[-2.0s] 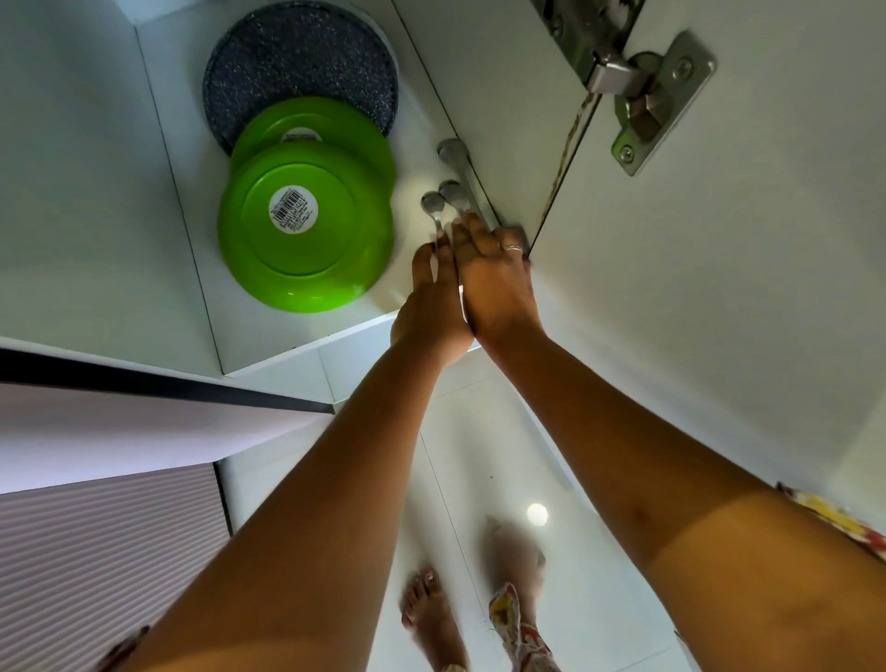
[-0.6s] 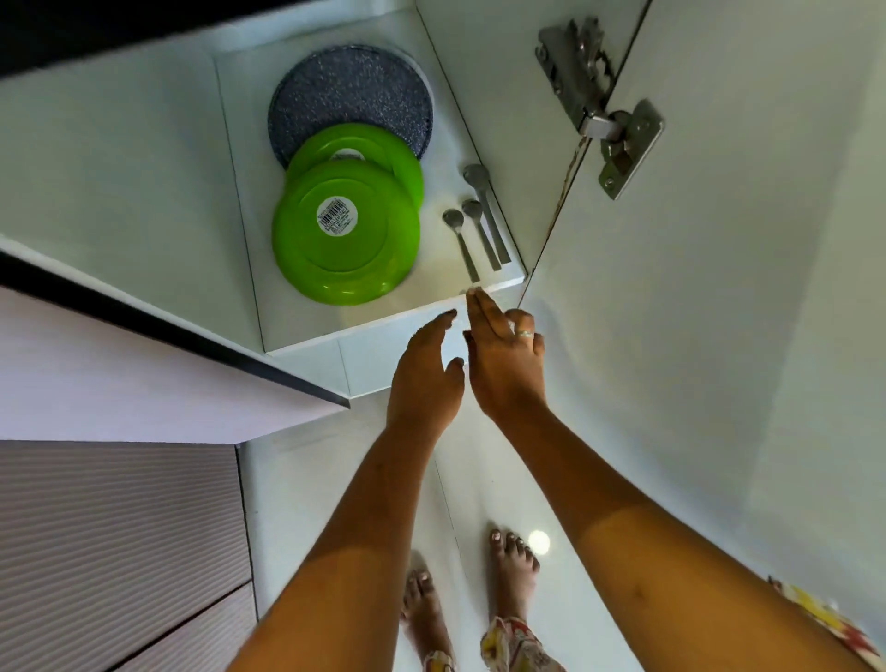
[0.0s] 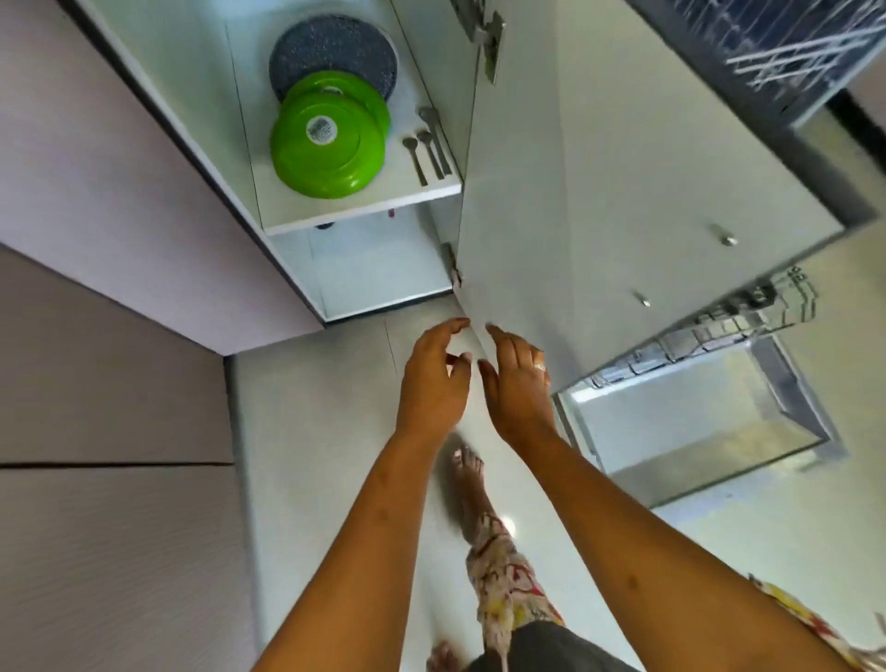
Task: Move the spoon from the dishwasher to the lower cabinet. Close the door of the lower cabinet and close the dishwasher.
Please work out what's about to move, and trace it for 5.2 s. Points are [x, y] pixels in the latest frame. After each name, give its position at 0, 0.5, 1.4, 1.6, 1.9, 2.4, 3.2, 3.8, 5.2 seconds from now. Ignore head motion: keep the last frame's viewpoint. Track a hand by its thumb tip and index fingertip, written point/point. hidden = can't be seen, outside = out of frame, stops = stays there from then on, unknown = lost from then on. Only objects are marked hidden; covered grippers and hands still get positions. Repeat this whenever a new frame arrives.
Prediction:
cabinet door with black handle: [616, 194] [566, 186] [388, 164] [382, 153] [376, 161] [388, 168] [346, 278] stops
wire dishwasher rack with cutlery basket: [706, 326] [706, 326] [706, 326] [706, 326] [706, 326] [706, 326] [706, 326] [706, 326] [617, 196]
left hand: [468, 348]/[467, 316] [520, 353]/[526, 311] [244, 210]/[136, 155] [242, 164]/[103, 105] [215, 109]/[99, 68] [202, 86]/[134, 48] [232, 157]/[195, 152] [555, 299]/[536, 281] [561, 255]/[535, 265]
right hand: [483, 359]/[489, 328] [699, 294]/[661, 292] [258, 228]/[259, 247] [254, 201]/[253, 216] [233, 138]/[223, 157] [221, 120]/[225, 133] [243, 152]/[227, 132] [643, 343]/[643, 335] [662, 263]/[669, 257]

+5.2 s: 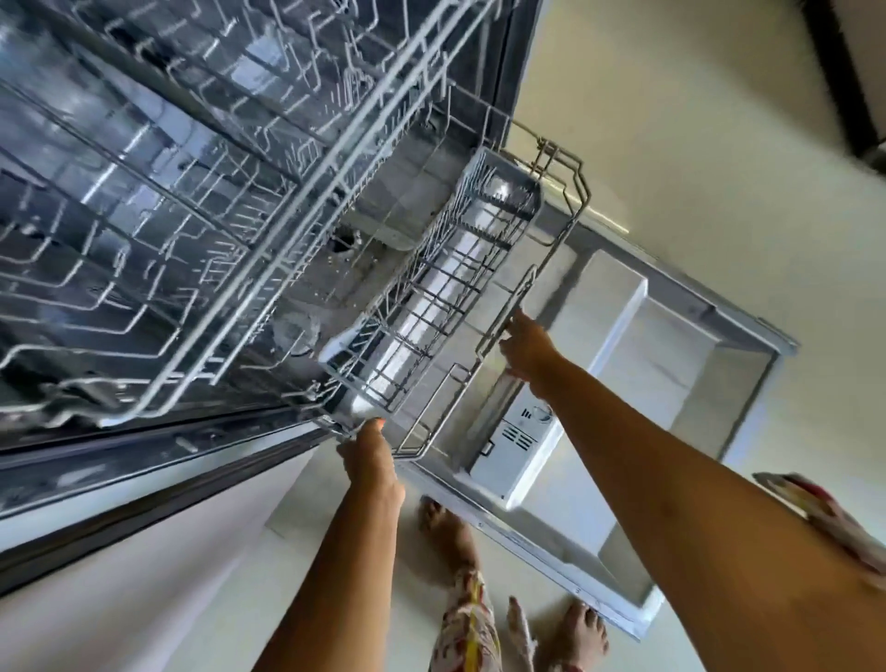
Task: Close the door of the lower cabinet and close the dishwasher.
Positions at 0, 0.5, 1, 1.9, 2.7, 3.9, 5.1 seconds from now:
wire dishwasher rack with cutlery basket: [395, 270] [300, 230] [295, 222] [341, 227] [341, 227] [341, 227] hidden
stainless steel dishwasher door: [581, 381] [581, 381] [581, 381] [566, 389] [569, 396] [797, 388] [486, 125]
left hand: [380, 422]/[362, 437] [371, 385]/[368, 378] [383, 390]/[376, 384] [626, 569]/[603, 535] [672, 605]/[637, 555] outside unknown

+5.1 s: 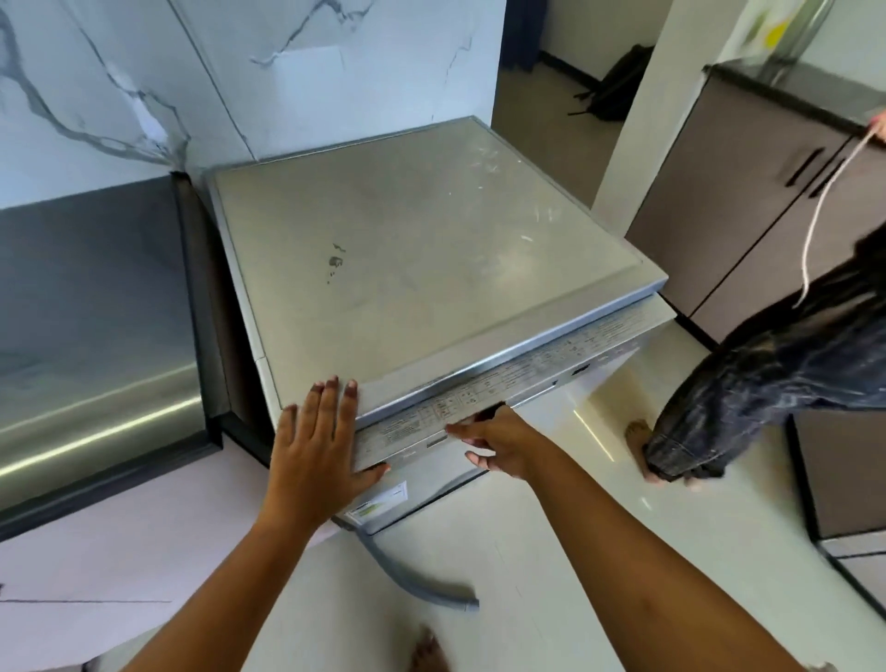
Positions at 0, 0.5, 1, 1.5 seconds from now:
left hand: [383, 459]/[339, 392] [375, 417]/[341, 397] [463, 402]/[429, 351] [482, 370]/[458, 344]
right hand: [440, 431]/[460, 417] [457, 423]/[453, 404] [593, 347]/[589, 342] [600, 354]/[593, 344]

